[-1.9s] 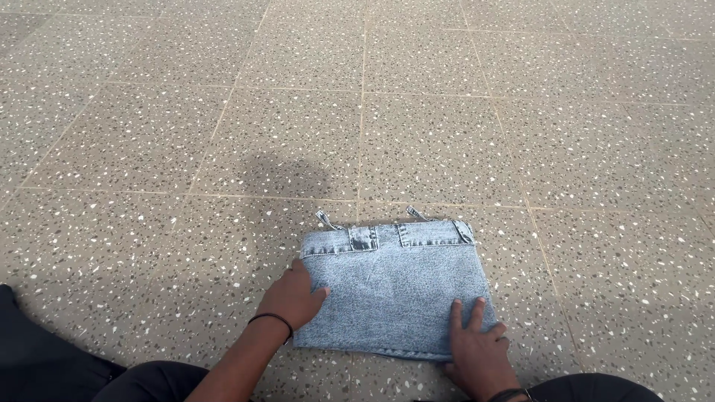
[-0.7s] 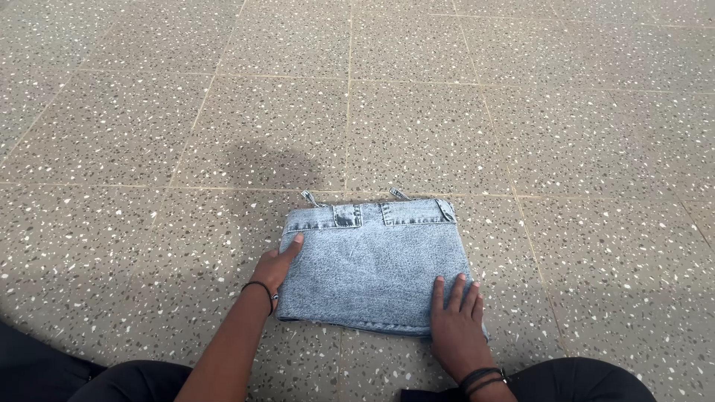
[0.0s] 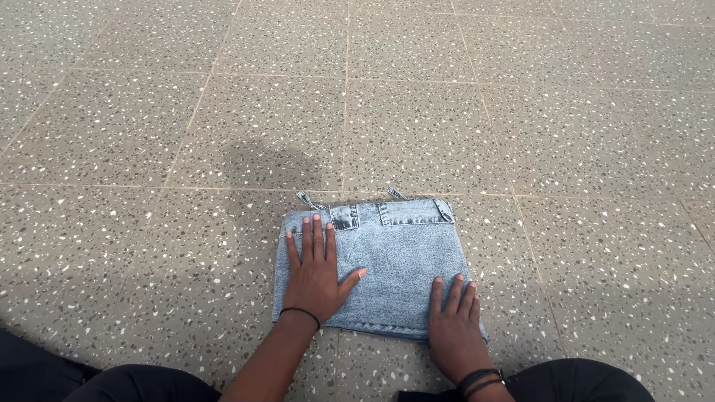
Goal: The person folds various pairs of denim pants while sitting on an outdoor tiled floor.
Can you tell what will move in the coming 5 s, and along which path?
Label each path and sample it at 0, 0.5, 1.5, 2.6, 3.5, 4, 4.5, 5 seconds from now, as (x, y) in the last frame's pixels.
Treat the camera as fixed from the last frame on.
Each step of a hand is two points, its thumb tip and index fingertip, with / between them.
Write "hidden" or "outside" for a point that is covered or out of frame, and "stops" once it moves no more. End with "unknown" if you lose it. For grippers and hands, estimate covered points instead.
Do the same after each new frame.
light blue acid-wash jeans: (375, 268) (372, 269) (366, 297) (357, 281) stops
left hand: (365, 272)/(326, 226) (295, 318)/(296, 270) (274, 259)/(248, 255) (290, 270)/(259, 262) (360, 280)/(325, 239) (358, 285)/(325, 242) (352, 286)/(326, 241) (358, 282)/(326, 240)
right hand: (445, 322)/(444, 282) (446, 318)/(437, 290) (464, 230)/(485, 209) (358, 350)/(366, 289) (389, 249)/(427, 222) (364, 244)/(407, 216) (340, 247)/(358, 213) (390, 219)/(422, 195)

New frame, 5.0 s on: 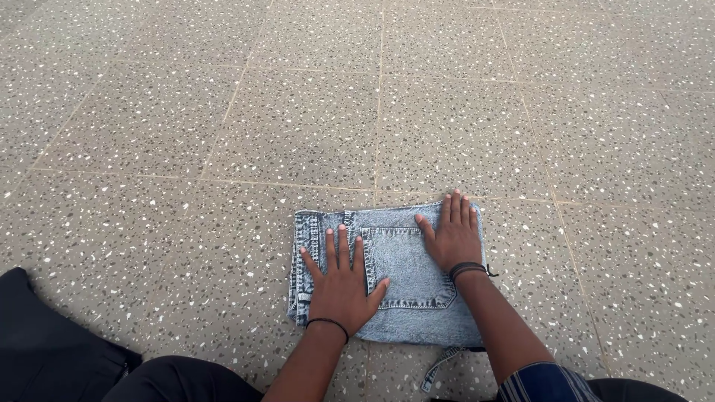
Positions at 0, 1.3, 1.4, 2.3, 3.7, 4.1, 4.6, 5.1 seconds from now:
left hand: (385, 283)/(354, 239) (414, 265)/(376, 213) (408, 274)/(380, 220) (386, 295)/(385, 252) (377, 281)/(365, 241) (377, 280)/(365, 242) (371, 273)/(366, 243) (375, 279)/(365, 246)
right hand: (417, 221)/(451, 197) (410, 283)/(444, 259) (410, 282)/(444, 259) (388, 274)/(413, 236) (375, 280)/(378, 244) (365, 294)/(358, 261) (365, 293)/(370, 257) (389, 313)/(413, 275)

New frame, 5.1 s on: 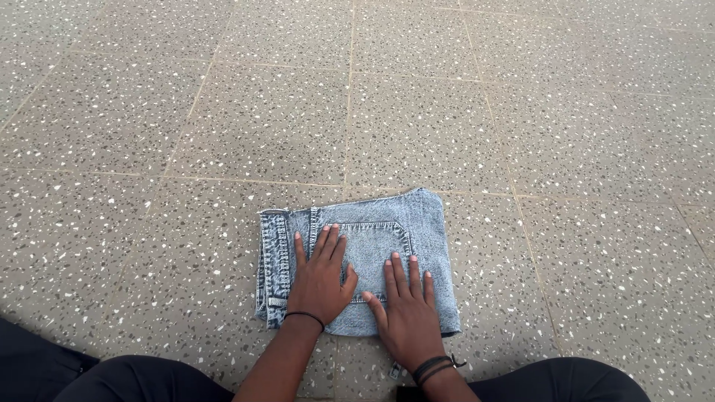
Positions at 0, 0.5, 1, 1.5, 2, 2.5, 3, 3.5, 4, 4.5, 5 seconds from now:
light blue acid-wash jeans: (356, 266) (359, 272) (362, 273) (446, 261) (424, 267) (423, 266) (423, 266) (423, 266) (423, 266) (431, 277) (402, 275)
left hand: (349, 269)/(339, 237) (289, 272)/(266, 264) (303, 258)/(292, 271) (277, 265)/(264, 262) (245, 273)/(237, 261) (343, 310)/(296, 239) (343, 307)/(297, 239) (345, 306)/(298, 238) (375, 316)/(355, 248) (320, 240)/(322, 223) (137, 273)/(96, 250)
right hand: (362, 301)/(385, 264) (333, 338)/(374, 272) (304, 310)/(319, 262) (597, 222)/(593, 205) (581, 286)/(585, 295) (367, 278)/(384, 238) (421, 237)/(447, 206) (500, 228)/(540, 216) (458, 250)/(475, 246) (375, 330)/(419, 272) (376, 347)/(421, 278)

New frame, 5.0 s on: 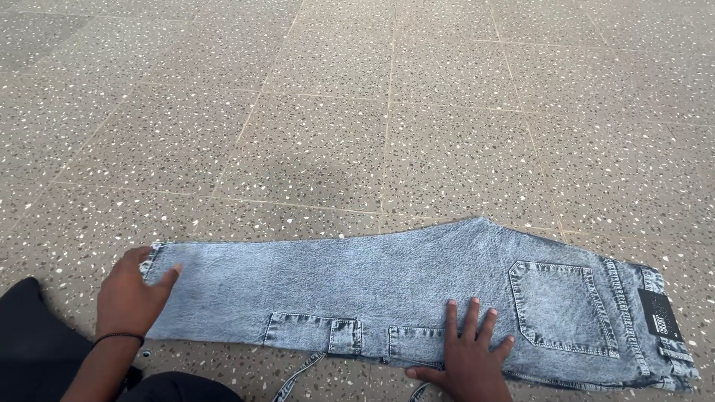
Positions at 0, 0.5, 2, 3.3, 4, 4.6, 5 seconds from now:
light blue acid-wash jeans: (436, 299) (430, 298) (432, 294) (476, 297) (478, 298) (479, 298) (475, 293)
left hand: (184, 279)/(151, 254) (264, 320)/(268, 276) (190, 234)/(170, 244) (355, 303)/(324, 260) (349, 273)/(321, 240) (374, 295)/(356, 249) (408, 304)/(396, 257)
right hand: (407, 373)/(456, 303) (414, 371)/(458, 303) (415, 364)/(463, 300) (451, 296)/(455, 286) (444, 298)/(453, 268) stops

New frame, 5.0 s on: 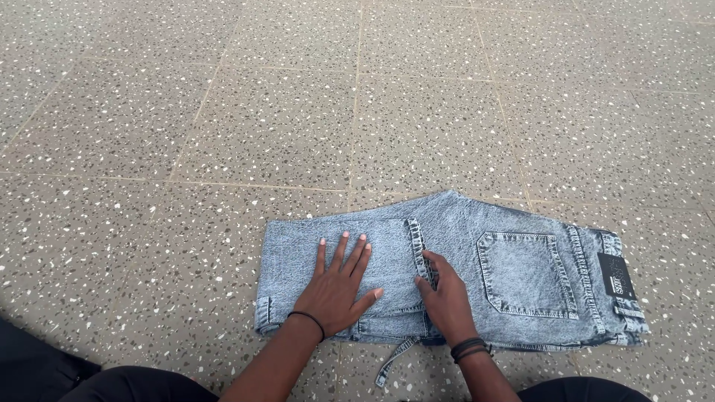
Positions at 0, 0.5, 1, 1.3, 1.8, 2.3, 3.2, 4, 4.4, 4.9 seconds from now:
light blue acid-wash jeans: (447, 275) (447, 275) (447, 275) (447, 275) (447, 275) (444, 273) (353, 270) (365, 268) (365, 272) (364, 280)
left hand: (380, 289)/(367, 242) (334, 260)/(302, 228) (333, 262)/(302, 229) (324, 267)/(312, 229) (338, 260)/(310, 226) (335, 261)/(308, 228) (320, 262)/(295, 245) (317, 265)/(305, 262) (294, 258)/(289, 261) (298, 271)/(273, 257)
right hand: (416, 280)/(425, 253) (416, 282)/(426, 255) (381, 286)/(395, 249) (297, 274)/(322, 238) (456, 267)/(490, 235) (602, 290)/(620, 304) (352, 318)/(382, 264) (398, 332)/(372, 283) (401, 337)/(371, 284) (383, 342)/(368, 289)

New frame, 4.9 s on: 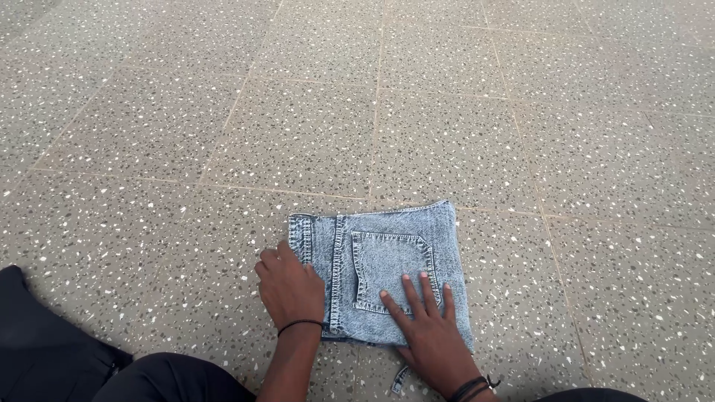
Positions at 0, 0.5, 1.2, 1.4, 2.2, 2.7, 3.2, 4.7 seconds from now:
light blue acid-wash jeans: (375, 278) (374, 276) (374, 276) (374, 276) (374, 276) (374, 276) (374, 276) (393, 272)
left hand: (313, 267)/(290, 253) (371, 274)/(343, 241) (356, 278)/(346, 242) (356, 274)/(345, 244) (352, 286)/(342, 246) (361, 279)/(344, 242) (372, 245)/(345, 215) (296, 285)/(300, 249)
right hand: (393, 338)/(380, 286) (379, 307)/(400, 270) (361, 282)/(357, 247) (358, 272)/(354, 240) (398, 235)/(428, 208) (392, 279)/(417, 251) (393, 278)/(418, 251) (487, 293)/(502, 263)

